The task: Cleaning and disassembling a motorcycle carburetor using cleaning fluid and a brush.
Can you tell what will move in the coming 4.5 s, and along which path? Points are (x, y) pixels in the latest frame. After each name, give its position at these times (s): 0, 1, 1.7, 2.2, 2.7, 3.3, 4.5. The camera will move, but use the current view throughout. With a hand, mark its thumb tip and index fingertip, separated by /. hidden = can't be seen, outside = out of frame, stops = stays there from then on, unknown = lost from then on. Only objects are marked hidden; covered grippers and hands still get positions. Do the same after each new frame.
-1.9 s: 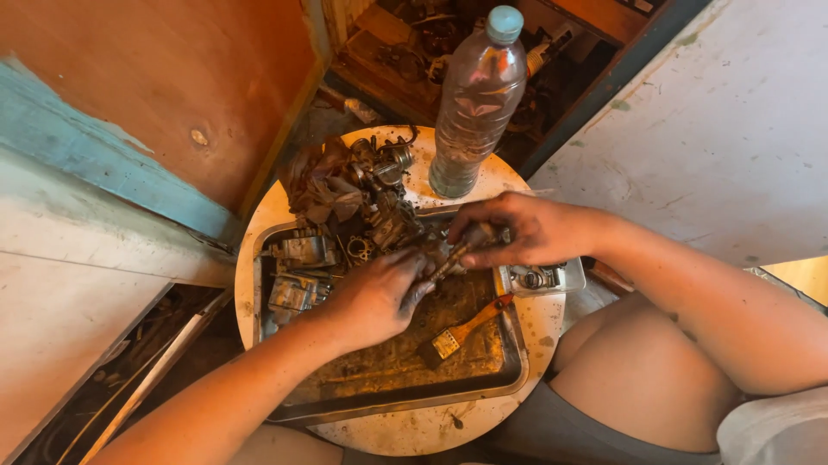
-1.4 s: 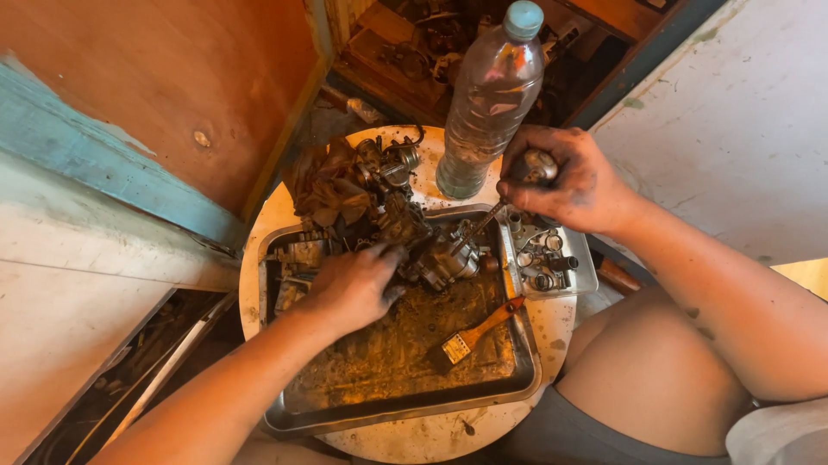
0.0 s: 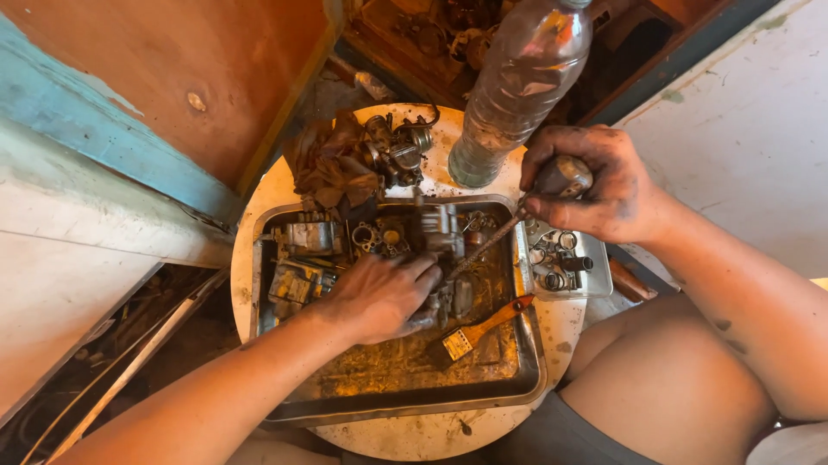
long metal screwdriver: (515, 220) (506, 220) (498, 274) (481, 274) (463, 298) (501, 301) (493, 293)
grey carburetor body: (442, 300) (428, 279) (422, 291) (428, 279) stops
left hand: (419, 320)/(429, 274) (417, 287)/(409, 261) (414, 286)/(396, 265) (422, 283)/(403, 274) (425, 271)/(401, 268) (431, 267)/(410, 258) (312, 257)/(286, 263)
right hand: (521, 210)/(526, 191) (511, 223)/(508, 211) (529, 277)/(514, 254) (514, 260)/(494, 237) (460, 308)/(457, 259) (510, 294)/(526, 278) (505, 284)/(530, 254)

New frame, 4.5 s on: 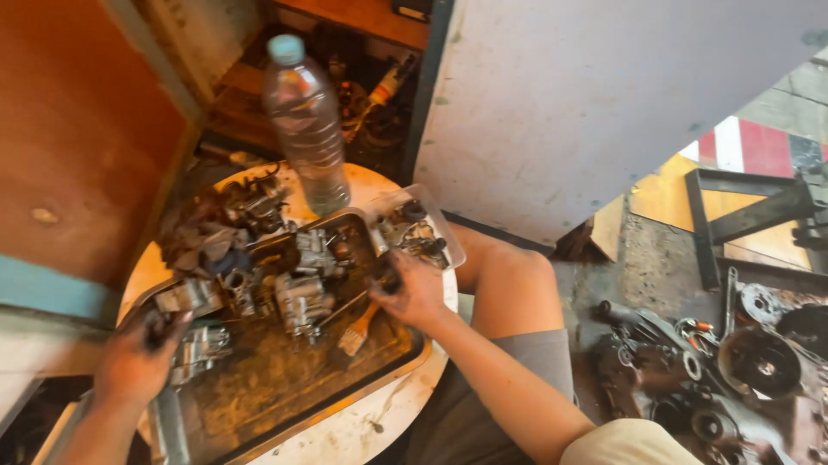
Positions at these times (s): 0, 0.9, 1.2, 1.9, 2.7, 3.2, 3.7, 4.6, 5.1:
long metal screwdriver: (362, 296) (366, 294) (363, 294) (361, 286) (366, 303) (363, 320) (415, 212) (272, 367) (269, 354)
left hand: (187, 315)/(168, 331) (184, 326)/(173, 343) (176, 333)/(171, 342) (138, 331)/(156, 334) (360, 337)/(347, 315) (353, 345)/(369, 346) (303, 382)/(325, 381) (163, 391)/(192, 396) (241, 363)/(290, 332)
right hand: (368, 284)/(386, 254) (371, 293)/(386, 261) (368, 286)/(381, 268) (368, 275)/(380, 269) (371, 284)/(380, 284) (346, 299)/(356, 299) (415, 193)/(416, 193) (334, 355)/(327, 343) (323, 353)/(315, 343)

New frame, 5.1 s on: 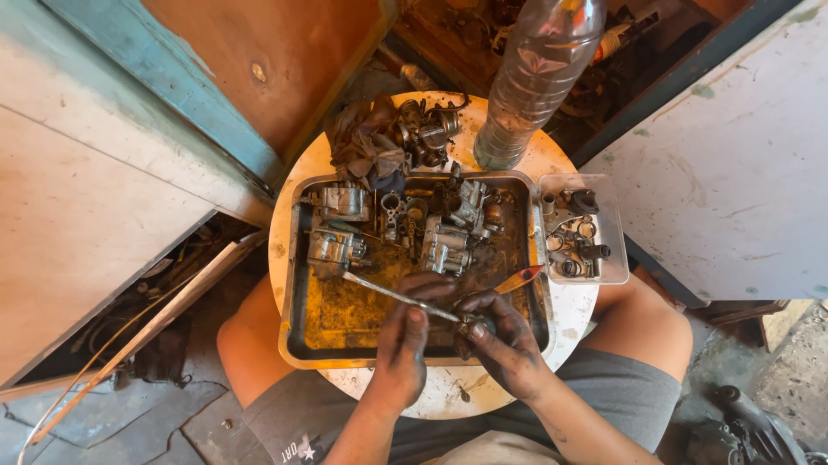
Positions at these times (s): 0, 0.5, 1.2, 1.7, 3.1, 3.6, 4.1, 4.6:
long metal screwdriver: (427, 307) (436, 316) (414, 333) (478, 314) (540, 219) (545, 216) (542, 220) (554, 247)
left hand: (416, 314)/(452, 295) (441, 331)/(461, 289) (315, 289)/(339, 324) (398, 293)/(402, 301) (442, 343)/(428, 319) (449, 339)/(423, 306) (435, 300)/(431, 282) (467, 275)/(413, 227)
right hand: (474, 330)/(465, 314) (478, 331)/(469, 314) (453, 350)/(454, 333) (513, 320)/(521, 293) (537, 192)/(535, 222) (548, 192)/(540, 219) (579, 206)/(550, 189) (609, 211)/(593, 199)

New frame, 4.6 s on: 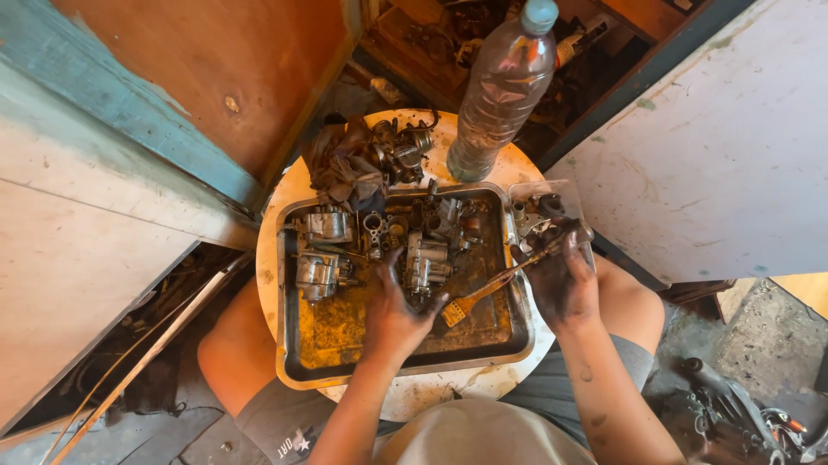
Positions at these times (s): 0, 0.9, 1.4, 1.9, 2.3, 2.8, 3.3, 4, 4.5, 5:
long metal screwdriver: (525, 264) (536, 260) (500, 266) (500, 274) (487, 291) (469, 300) (451, 309) (450, 309) (464, 322) (521, 262)
grey carburetor body: (426, 266) (413, 307) (414, 298) (415, 310) (413, 308) (409, 307) (410, 304) (411, 304) (418, 301) (441, 295)
left hand: (450, 293)/(397, 252) (422, 322)/(407, 303) (433, 303)/(414, 282) (438, 337)/(411, 286) (432, 322)/(410, 284) (427, 319)/(410, 285) (425, 323)/(406, 289) (424, 322)/(409, 287) (440, 320)/(418, 292) (469, 297)/(444, 268)
right hand: (570, 230)/(556, 218) (584, 242)/(571, 238) (543, 244)/(541, 236) (536, 253)/(535, 248) (510, 292)/(517, 272) (485, 308)/(492, 282) (470, 316)/(478, 291) (461, 322)/(465, 295) (455, 331)/(463, 297) (556, 268)/(567, 230)

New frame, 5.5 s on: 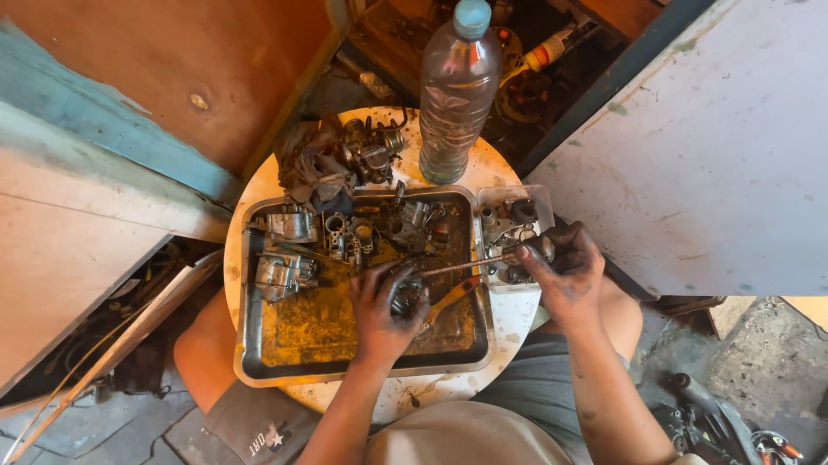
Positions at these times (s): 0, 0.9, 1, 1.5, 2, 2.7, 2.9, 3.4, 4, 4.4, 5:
long metal screwdriver: (494, 260) (450, 281) (435, 289) (384, 310) (554, 299) (684, 441) (641, 411) (666, 419) (622, 406) (707, 385) (414, 296)
grey carburetor body: (405, 296) (369, 311) (364, 312) (365, 296) stops
left hand: (425, 291)/(413, 269) (370, 326)/(345, 286) (347, 327)/(333, 287) (382, 322)/(369, 310) (555, 323)/(550, 317) (683, 433)/(691, 408) (661, 388)/(677, 376) (686, 409)/(693, 394) (684, 389)/(687, 377) (630, 397)/(653, 343) (381, 328)/(392, 299)
right hand: (527, 253)/(548, 245) (493, 279)/(485, 264) (478, 284)/(480, 270) (430, 313)/(426, 301) (589, 328)/(558, 279) (730, 447)/(710, 464) (670, 407)/(654, 418) (704, 445)/(664, 430) (644, 408)/(629, 408) outside/(777, 443) (478, 295)/(467, 240)

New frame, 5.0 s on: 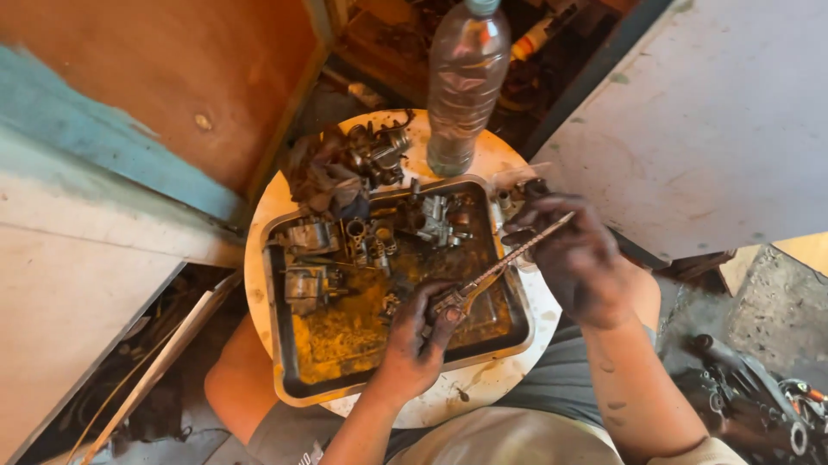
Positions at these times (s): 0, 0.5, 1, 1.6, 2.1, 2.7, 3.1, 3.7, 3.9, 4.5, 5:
long metal screwdriver: (489, 275) (441, 283) (432, 314) (461, 390) (447, 416) (471, 327) (529, 287) (469, 308) (474, 299) (510, 281) (524, 282)
grey carburetor body: (401, 302) (401, 302) (401, 302) (401, 302) (401, 302) (401, 302) (401, 302) (399, 316) (404, 314) (419, 319) (423, 309)
left hand: (455, 314)/(455, 287) (414, 330)/(408, 315) (419, 343)/(408, 331) (422, 372)/(407, 354) (433, 408)/(421, 367) (444, 368)/(443, 353) (350, 347)/(345, 345) (421, 342)/(385, 291) (421, 329)/(391, 285) (441, 329)/(409, 296) (440, 309)/(436, 279)
right hand: (570, 256)/(541, 208) (424, 300)/(420, 295) (423, 329)/(407, 313) (433, 366)/(427, 354) (433, 398)/(434, 376) (445, 375)/(442, 347) (527, 332)/(533, 291) (485, 290)/(507, 267) (490, 280)/(514, 262) (532, 251)/(557, 255) (551, 251)/(573, 260)

